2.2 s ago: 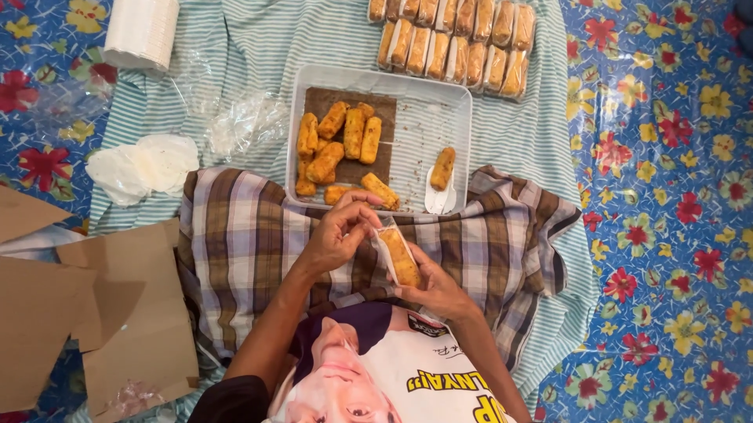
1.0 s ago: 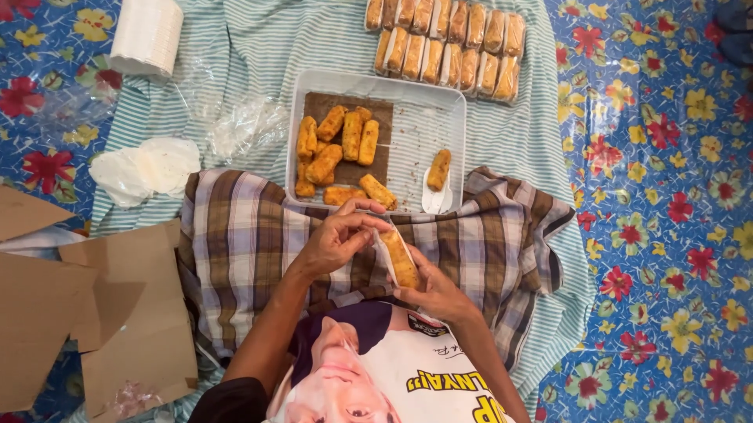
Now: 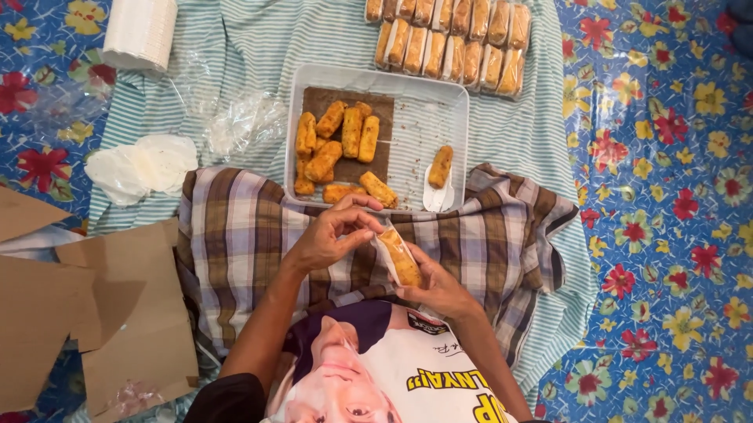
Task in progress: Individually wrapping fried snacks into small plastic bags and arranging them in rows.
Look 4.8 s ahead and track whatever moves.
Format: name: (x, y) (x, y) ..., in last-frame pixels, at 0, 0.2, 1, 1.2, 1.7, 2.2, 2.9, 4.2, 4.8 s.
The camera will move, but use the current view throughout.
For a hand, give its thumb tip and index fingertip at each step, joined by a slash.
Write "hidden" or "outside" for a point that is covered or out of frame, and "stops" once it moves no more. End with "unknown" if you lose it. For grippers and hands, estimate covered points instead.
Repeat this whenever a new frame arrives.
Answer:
fried snack in plastic bag: (399, 256) (399, 259) (401, 273) (397, 274) (395, 270) (396, 267) (399, 258) (399, 250) (429, 218)
left hand: (371, 232)/(381, 228) (368, 230)/(375, 230) (372, 239)/(379, 229) (377, 249)/(383, 238) (378, 238)/(382, 234) (370, 223)/(375, 223) (377, 242)/(386, 229) (373, 222)/(376, 217) (410, 255)/(402, 242)
right hand: (397, 296)/(395, 248) (398, 299)/(394, 247) (407, 310)/(394, 261) (405, 311)/(389, 262) (403, 307)/(387, 258) (402, 304)/(389, 255) (398, 294)/(393, 244) (393, 281)/(395, 227) (432, 229)/(426, 208)

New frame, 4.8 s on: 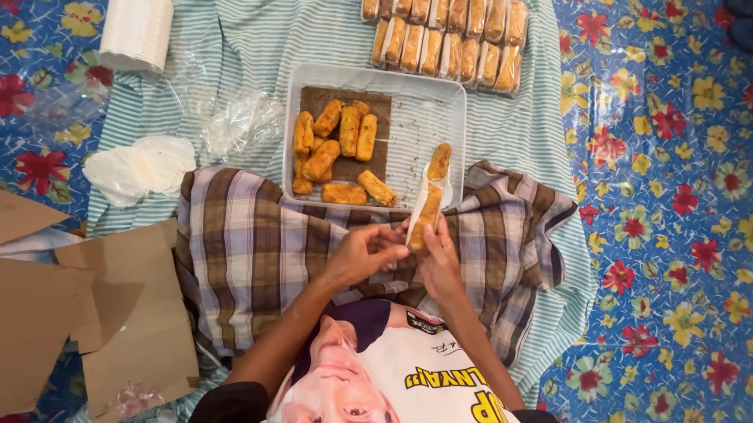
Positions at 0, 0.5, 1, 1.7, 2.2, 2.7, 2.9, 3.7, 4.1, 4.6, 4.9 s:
fried snack in plastic bag: (425, 216) (410, 215) (410, 213) (388, 197) (356, 47) (360, 32) (366, 33) (367, 38) stops
left hand: (406, 253)/(399, 241) (404, 249)/(392, 220) (402, 243)/(395, 225) (385, 222)/(381, 202) (355, 68)/(346, 58) (359, 45)/(351, 39) (366, 48)/(359, 42) (363, 50)/(358, 44) (357, 45)/(355, 34) (349, 183)/(343, 185) (349, 193)/(346, 194)
right hand: (428, 227)/(423, 206) (412, 231)/(416, 209) (411, 231)/(418, 207) (439, 216)/(455, 187) (458, 207)/(469, 188) (460, 205)/(469, 188) (460, 203)/(469, 187) (460, 204)/(468, 187) (462, 204)/(470, 187) (456, 213)/(469, 194) (451, 215)/(464, 198)

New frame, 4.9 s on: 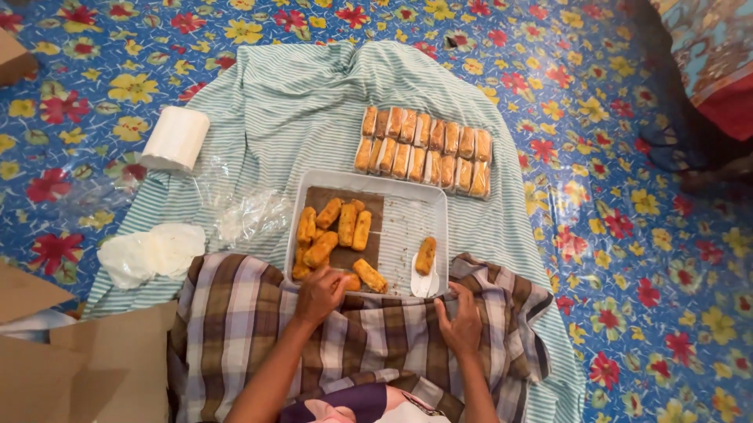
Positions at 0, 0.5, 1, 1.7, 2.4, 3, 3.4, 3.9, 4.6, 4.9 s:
left hand: (346, 278)/(343, 279) (404, 291)/(402, 261) (381, 244)/(363, 226) (389, 249)/(377, 225) (231, 249)/(235, 246) (172, 271)/(175, 266) (142, 264)/(129, 264) (125, 253)/(122, 252) (138, 243)/(134, 241) (134, 251)/(132, 252)
right hand: (439, 300)/(450, 284) (418, 276)/(403, 275) (401, 275)/(397, 237) (465, 248)/(410, 225) (461, 321)/(441, 309) (455, 318)/(441, 303) (453, 314)/(439, 302) stops

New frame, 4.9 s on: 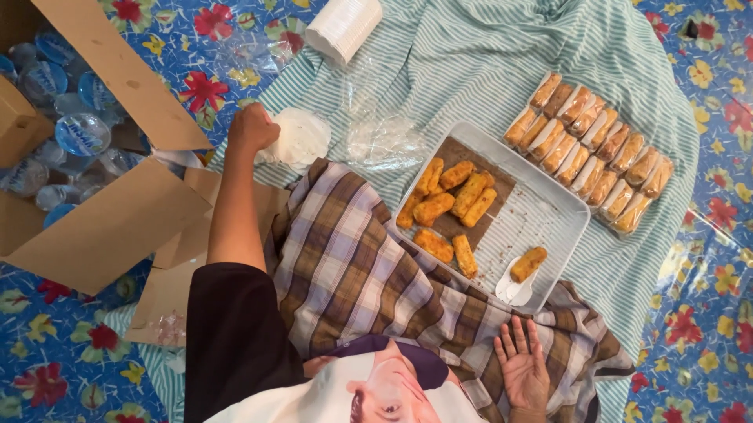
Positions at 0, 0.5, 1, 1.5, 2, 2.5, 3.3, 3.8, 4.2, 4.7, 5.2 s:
white oval paper liner: hidden hidden hidden hidden hidden hidden (294, 119) (441, 223) (507, 298) (507, 308) (504, 307)
left hand: (269, 128)/(267, 128) (278, 162)/(285, 169) (269, 138)/(270, 143) (260, 125)/(267, 125) (296, 155)/(293, 158) (271, 140)/(278, 145) (266, 116)/(262, 120) (425, 214)/(429, 214) (487, 322)/(488, 318) (478, 310)/(473, 308) (482, 283)/(480, 278)
right hand: (540, 343)/(529, 320) (539, 347)/(529, 324) (540, 351)/(530, 325) (539, 348)/(530, 324) (538, 345)/(529, 322) (539, 347)/(528, 323) (534, 344)/(524, 322) (499, 311)/(468, 288) (537, 306)/(495, 287) (543, 317)/(513, 292) (540, 317)/(511, 292)

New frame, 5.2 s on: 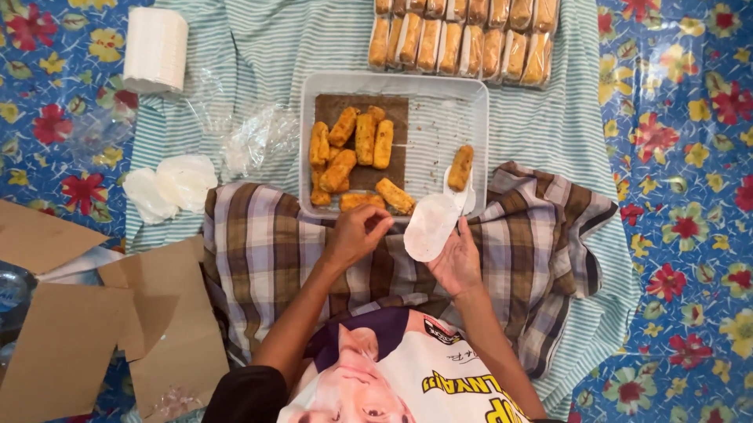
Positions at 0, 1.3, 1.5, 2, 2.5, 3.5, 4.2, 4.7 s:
white oval paper liner: (432, 227) (457, 206) (446, 202) (409, 200) (425, 216) (421, 228) (343, 190) (339, 188)
left hand: (393, 219)/(390, 215) (415, 201)/(414, 189) (431, 198)/(428, 190) (398, 200)/(393, 198) (418, 244)/(411, 234) (414, 257)/(410, 219) (335, 198)/(332, 183) (332, 196)/(327, 182)
right hand: (466, 218)/(434, 209) (500, 203)/(464, 188) (485, 196)/(451, 183) (446, 201)/(437, 191) (457, 211)/(431, 202) (450, 216)/(421, 209) (404, 211)/(402, 180) (392, 213)/(380, 176)

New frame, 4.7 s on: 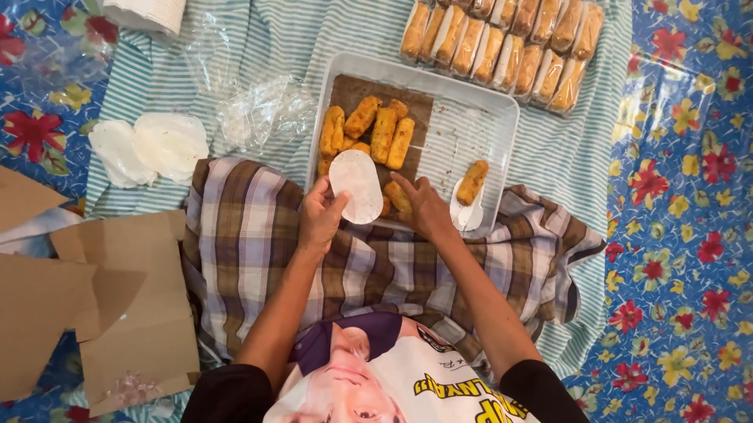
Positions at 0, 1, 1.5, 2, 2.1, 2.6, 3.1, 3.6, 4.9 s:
white oval paper liner: (355, 187) (359, 189) (393, 206) (397, 217) (395, 221) (418, 251) (436, 254) (452, 257) (433, 244)
breaded fried snack: (398, 200) (411, 198) (406, 214) (405, 226) (404, 230) (414, 250) (435, 253) (449, 255) (431, 240)
left hand: (347, 194)/(343, 178) (352, 198)/(347, 178) (382, 212)/(386, 185) (394, 232)/(396, 210) (394, 233)/(396, 214) (414, 253)/(415, 225) (425, 261)/(429, 223) (434, 263)/(436, 237) (421, 254)/(427, 226)
right hand: (400, 218)/(395, 177) (410, 212)/(411, 176) (401, 233)/(411, 182) (399, 249)/(411, 201) (397, 259)/(410, 204) (473, 239)/(446, 222) (491, 248)/(448, 222) (503, 256)/(463, 224) (482, 246)/(443, 223)

